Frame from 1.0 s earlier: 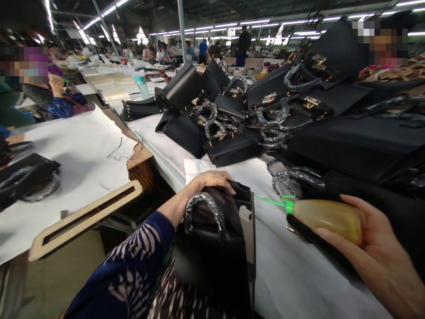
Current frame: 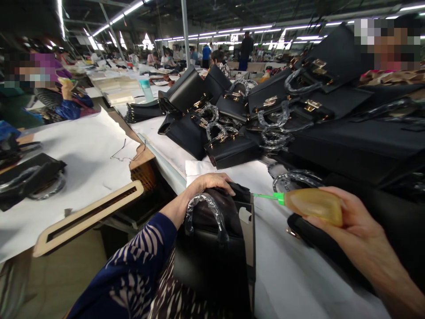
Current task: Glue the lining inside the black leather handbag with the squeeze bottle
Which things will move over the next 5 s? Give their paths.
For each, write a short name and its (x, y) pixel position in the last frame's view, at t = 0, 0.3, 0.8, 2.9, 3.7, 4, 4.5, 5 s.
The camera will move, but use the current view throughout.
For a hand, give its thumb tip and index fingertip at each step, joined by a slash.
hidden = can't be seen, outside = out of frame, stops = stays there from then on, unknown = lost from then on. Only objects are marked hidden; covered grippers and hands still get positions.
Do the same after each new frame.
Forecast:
glue squeeze bottle with green nozzle: (311, 206) (309, 204) (310, 206) hidden (312, 220) (315, 226) (321, 244) (324, 255)

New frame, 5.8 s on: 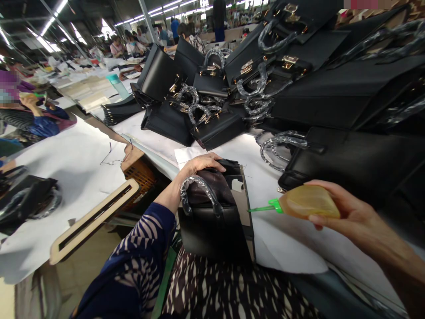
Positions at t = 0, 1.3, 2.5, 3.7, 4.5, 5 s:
black leather handbag with brown lining: (215, 214) (225, 161) (225, 185) (224, 231) stops
glue squeeze bottle with green nozzle: (307, 203) (336, 177) (317, 188) (311, 202) (311, 222) (311, 233)
left hand: (225, 171)/(229, 169) (240, 122)/(240, 123) (234, 145)/(242, 144) (217, 212)/(233, 195) (215, 216)/(231, 202) (215, 218)/(230, 203)
right hand: (305, 214)/(305, 186) (332, 191)/(347, 159) (318, 202)/(323, 173) (310, 214)/(316, 186) (310, 235)/(314, 203) (312, 248)/(313, 213)

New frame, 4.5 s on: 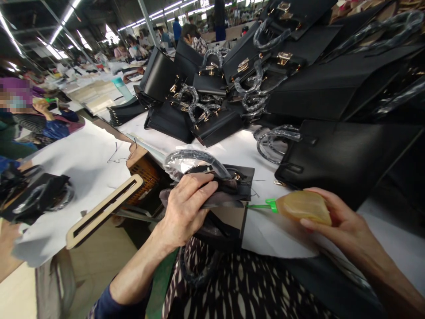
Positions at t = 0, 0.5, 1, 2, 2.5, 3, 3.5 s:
glue squeeze bottle with green nozzle: (301, 208) (302, 219) (304, 232) (309, 263) (311, 267) (313, 270) (315, 260)
left hand: (209, 200)/(222, 187) (209, 201)/(221, 187) (209, 201)/(219, 187) (214, 186)/(224, 176) (217, 183)/(225, 173) (217, 181)/(225, 170) (217, 182)/(224, 170)
right hand: (299, 219)/(306, 192) (300, 231)/(305, 201) unknown

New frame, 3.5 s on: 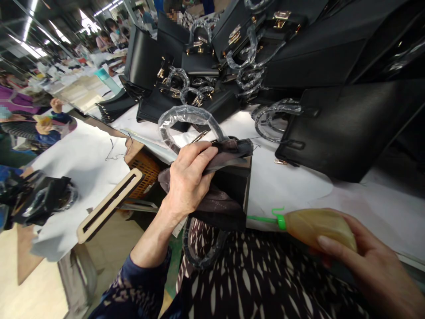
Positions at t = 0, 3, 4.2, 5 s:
black leather handbag with brown lining: (216, 186) (228, 160) (222, 159) (227, 142)
glue squeeze bottle with green nozzle: (318, 231) (376, 119) (255, 48) (277, 34)
left hand: (213, 165)/(219, 151) (243, 144)/(228, 112) (254, 145)/(237, 150) (205, 136)/(216, 121)
right hand: (314, 233)/(316, 215) (365, 120)/(323, 123) (284, 34)/(237, 66) (313, 8)/(251, 57)

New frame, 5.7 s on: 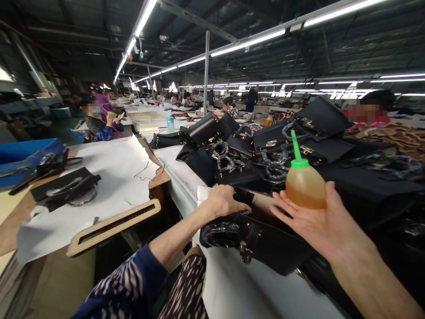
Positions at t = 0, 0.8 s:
black leather handbag with brown lining: (267, 230) (269, 243)
glue squeeze bottle with green nozzle: (305, 185) (294, 194)
left hand: (252, 210)/(233, 202) (238, 198)/(247, 194)
right hand: (321, 185)/(288, 184) (310, 190)/(278, 191)

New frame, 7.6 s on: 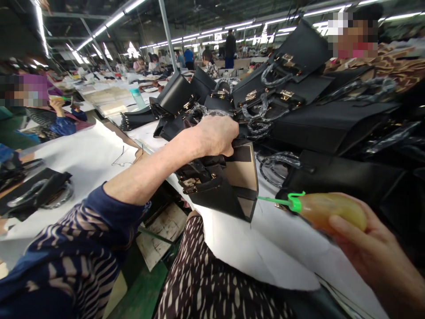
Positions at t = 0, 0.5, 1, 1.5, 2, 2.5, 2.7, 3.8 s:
black leather handbag with brown lining: hidden hidden (221, 171) (221, 179) (218, 186) (213, 196) (214, 201) (215, 204)
glue squeeze bottle with green nozzle: (329, 213) (309, 191) (297, 187) (295, 194) (295, 202) (290, 204) (289, 207) (284, 213)
right hand: (327, 215)/(329, 195) (307, 194)/(317, 180) (293, 191)/(306, 176) (290, 198)/(301, 183) (290, 205)/(301, 190) (287, 208)/(296, 193) (285, 210)/(294, 195) (283, 215)/(289, 203)

